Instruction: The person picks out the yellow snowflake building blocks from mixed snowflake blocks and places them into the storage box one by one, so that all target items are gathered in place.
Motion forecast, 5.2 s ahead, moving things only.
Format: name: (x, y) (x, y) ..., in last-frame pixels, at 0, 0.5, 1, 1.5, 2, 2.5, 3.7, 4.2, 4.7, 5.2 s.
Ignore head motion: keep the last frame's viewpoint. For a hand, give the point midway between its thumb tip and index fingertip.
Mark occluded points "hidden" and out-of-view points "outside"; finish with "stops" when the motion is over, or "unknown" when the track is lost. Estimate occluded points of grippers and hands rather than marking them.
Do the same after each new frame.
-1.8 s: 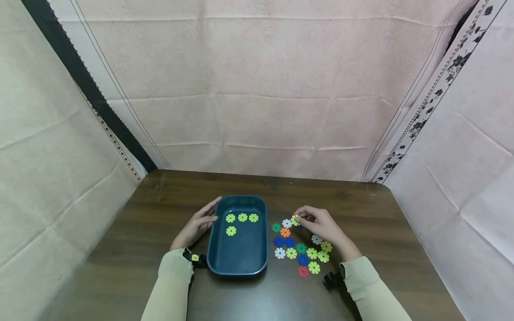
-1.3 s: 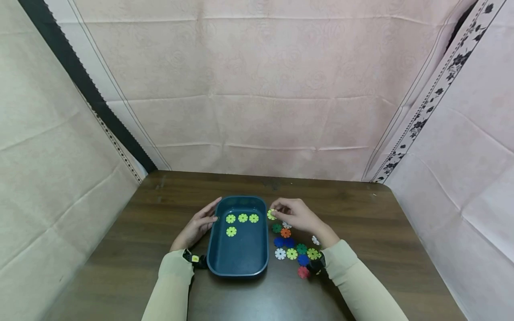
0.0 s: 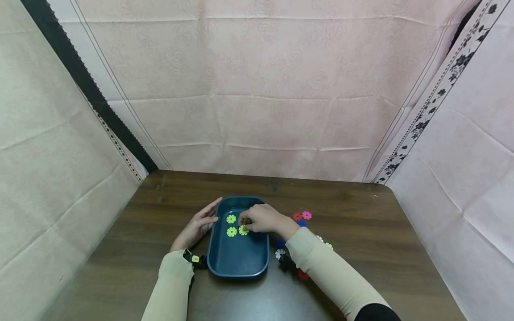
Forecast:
right hand: (239, 228) (238, 226) (238, 222) (240, 222) (247, 221) (257, 221) (308, 224) (332, 243) (328, 248) (330, 247)

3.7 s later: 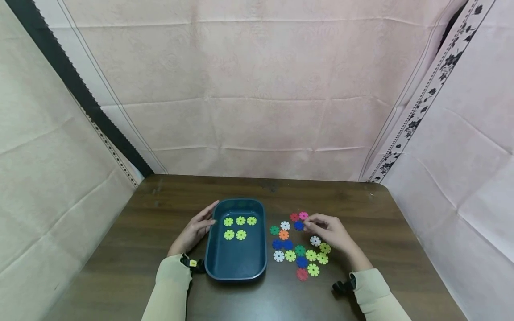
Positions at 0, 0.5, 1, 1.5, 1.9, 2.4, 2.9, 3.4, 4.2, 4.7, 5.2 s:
yellow snowflake block: (324, 248) (324, 248) (325, 248) (326, 246) (326, 242) (326, 242) (327, 239) (311, 231) (276, 221) (253, 222) (254, 231)
right hand: (305, 225) (329, 242) (325, 248) (327, 247) (330, 245) (330, 244) (330, 240) (315, 231) (279, 219) (251, 220) (246, 230)

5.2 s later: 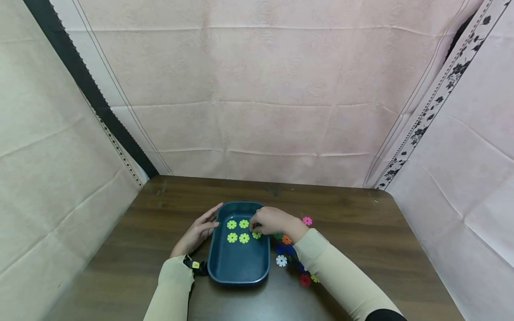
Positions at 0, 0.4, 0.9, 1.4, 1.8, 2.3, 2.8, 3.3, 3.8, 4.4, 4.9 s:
yellow snowflake block: (293, 261) (293, 261) (293, 261) (293, 261) (293, 261) (294, 263) (295, 259) (297, 256) (296, 251) (272, 237) (238, 244)
right hand: (250, 233) (249, 230) (260, 224) (293, 245) (291, 262) (290, 265) (292, 259) (295, 253) (294, 248) (269, 235) (234, 241)

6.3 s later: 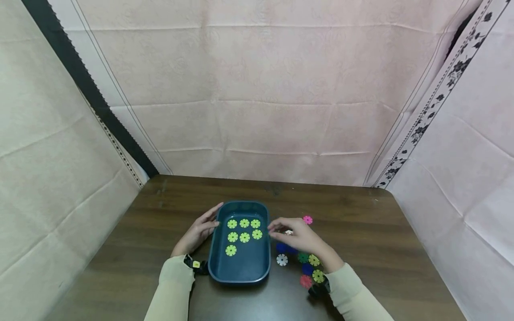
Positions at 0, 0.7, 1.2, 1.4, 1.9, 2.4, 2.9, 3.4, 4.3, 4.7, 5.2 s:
yellow snowflake block: (325, 262) (325, 262) (325, 262) (326, 260) (326, 258) (328, 256) (325, 249) (306, 233) (245, 244) stops
right hand: (268, 234) (329, 247) (326, 259) (325, 259) (325, 259) (327, 256) (326, 247) (307, 231) (241, 242) (238, 239) (249, 228)

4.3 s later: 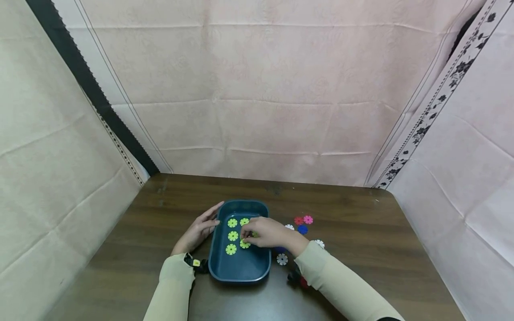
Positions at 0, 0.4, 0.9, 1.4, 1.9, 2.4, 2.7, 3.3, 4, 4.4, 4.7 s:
right hand: (241, 241) (238, 238) (249, 228) (258, 230) (280, 227) (306, 237) (317, 252) (313, 262) stops

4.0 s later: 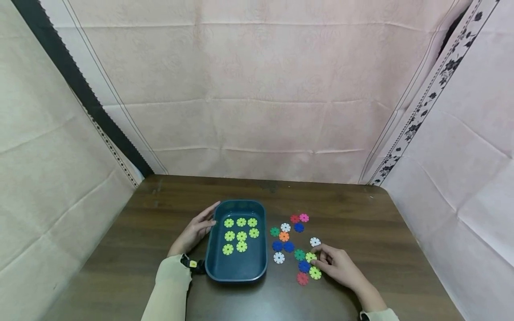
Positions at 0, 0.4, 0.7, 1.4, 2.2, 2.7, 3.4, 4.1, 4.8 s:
yellow snowflake block: (311, 258) (311, 258) (313, 258) (313, 254) (262, 240) (253, 242) stops
right hand: (309, 259) (309, 259) (310, 258) (312, 252) (259, 238) (247, 240) (246, 241) (243, 236) (252, 232)

